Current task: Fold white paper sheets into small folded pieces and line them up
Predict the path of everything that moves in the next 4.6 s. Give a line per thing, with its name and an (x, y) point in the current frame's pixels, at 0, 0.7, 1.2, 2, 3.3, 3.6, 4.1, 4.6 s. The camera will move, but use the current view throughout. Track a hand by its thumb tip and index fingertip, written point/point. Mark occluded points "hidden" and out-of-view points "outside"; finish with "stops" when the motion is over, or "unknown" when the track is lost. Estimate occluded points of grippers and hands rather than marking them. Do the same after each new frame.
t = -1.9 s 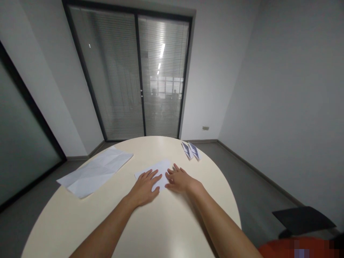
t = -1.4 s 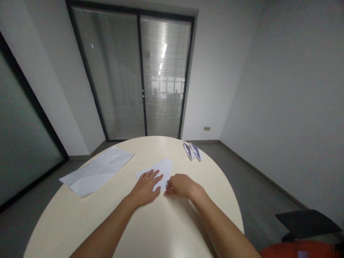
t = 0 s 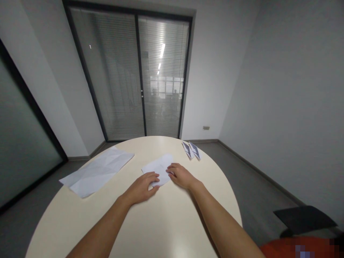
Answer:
left hand: (157, 187)/(160, 182) (155, 178)/(158, 178) (153, 176)/(155, 169) (152, 178)/(159, 172) (155, 179)/(154, 172) (156, 183)/(153, 171) (157, 185)/(153, 172) (156, 182)/(152, 171)
right hand: (170, 174)/(165, 173) (164, 181)/(165, 182) (165, 178)/(166, 181) (165, 176)/(168, 179) (160, 184)/(156, 181) (159, 186)/(157, 174) (162, 182)/(156, 174) (163, 182)/(157, 174)

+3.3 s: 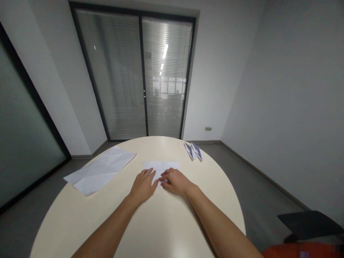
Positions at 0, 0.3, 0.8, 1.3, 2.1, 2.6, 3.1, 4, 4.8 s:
small folded white paper: (160, 173) (159, 174) (159, 174) (159, 175) (160, 174) (160, 175) (161, 175) (164, 182) (161, 178)
left hand: (157, 179)/(156, 172) (158, 183)/(156, 171) (159, 184)/(156, 172) (158, 182)/(154, 171) (158, 181)/(155, 173) (157, 180)/(155, 172) (159, 181)/(158, 175) (161, 185)/(163, 176) (163, 188)/(162, 176)
right hand: (162, 184)/(158, 180) (161, 186)/(159, 174) (165, 182)/(159, 174) (165, 182)/(159, 174) (162, 184)/(164, 169) (163, 185)/(164, 170) (165, 185)/(166, 176) (164, 188)/(162, 172) (168, 182)/(165, 174)

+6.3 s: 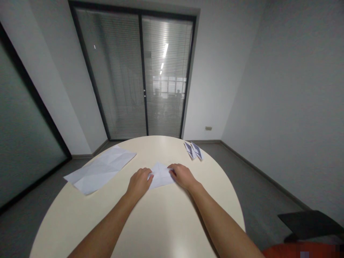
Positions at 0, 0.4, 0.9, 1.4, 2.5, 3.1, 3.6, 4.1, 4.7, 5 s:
left hand: (151, 175)/(151, 175) (152, 177)/(158, 172) (163, 185)/(165, 177) (162, 185)/(165, 176) (160, 182)/(161, 173) (158, 181)/(156, 172) (160, 182)/(160, 172) (161, 182)/(162, 178) (153, 176)/(154, 171) (157, 180)/(159, 174)
right hand: (172, 171)/(168, 170) (171, 172)/(168, 169) (177, 169)/(172, 165) (171, 167)/(165, 163) (164, 175)/(168, 165) (161, 179)/(160, 169) (169, 175)/(170, 165) (168, 170)/(170, 167) (163, 182)/(160, 172) (163, 182)/(163, 169)

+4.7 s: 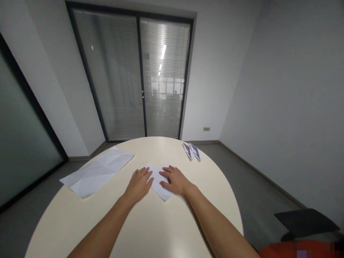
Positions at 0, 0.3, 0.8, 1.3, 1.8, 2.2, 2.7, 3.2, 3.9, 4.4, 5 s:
small folded white paper: (159, 181) (159, 182) (159, 184) (157, 175) (159, 173) (161, 169) (160, 167) (160, 174) stops
left hand: (152, 177)/(152, 172) (155, 182)/(157, 175) (159, 182)/(161, 180) (158, 185)/(158, 181) (157, 181)/(161, 181) (152, 175)/(155, 174) (148, 169)/(149, 166) (145, 169)/(143, 165) (144, 177)/(145, 168) (144, 177)/(147, 172) (149, 180)/(152, 178)
right hand: (161, 183)/(159, 173) (162, 183)/(161, 171) (166, 177)/(165, 170) (168, 177)/(163, 175) (169, 176)/(164, 173) (169, 170)/(168, 172) (171, 166)/(171, 167) (174, 167)/(172, 162) (177, 172)/(173, 166) (177, 171)/(173, 167) (160, 179)/(168, 169)

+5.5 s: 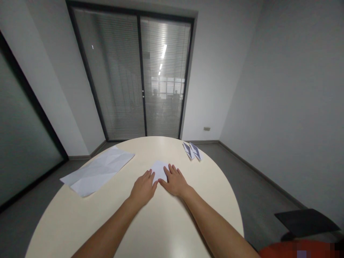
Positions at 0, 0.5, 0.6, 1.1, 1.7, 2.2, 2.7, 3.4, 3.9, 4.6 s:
left hand: (156, 181)/(154, 173) (156, 181)/(156, 174) (155, 181)/(156, 175) (153, 184)/(156, 177) (153, 181)/(156, 176) (151, 179)/(154, 178) (148, 175)/(151, 175) (145, 176)/(152, 171) (160, 185)/(163, 177) (158, 182)/(158, 174)
right hand: (158, 180)/(165, 167) (159, 182)/(164, 168) (159, 181)/(165, 168) (160, 181)/(163, 169) (163, 180)/(163, 171) (168, 178)/(166, 170) (174, 173)/(170, 164) (175, 172)/(169, 165) (165, 172)/(162, 170) (158, 180)/(164, 167)

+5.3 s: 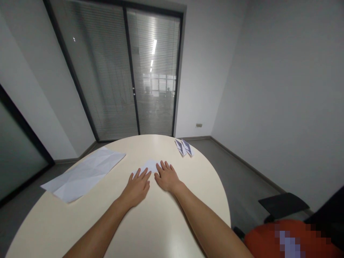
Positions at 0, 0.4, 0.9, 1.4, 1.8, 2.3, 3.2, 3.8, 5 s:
left hand: (148, 182)/(151, 172) (148, 183)/(154, 173) (148, 182)/(150, 172) (149, 182)/(153, 173) (149, 180)/(150, 172) (146, 178)/(145, 171) (144, 176)/(144, 169) (143, 176)/(146, 170) (149, 178)/(149, 172)

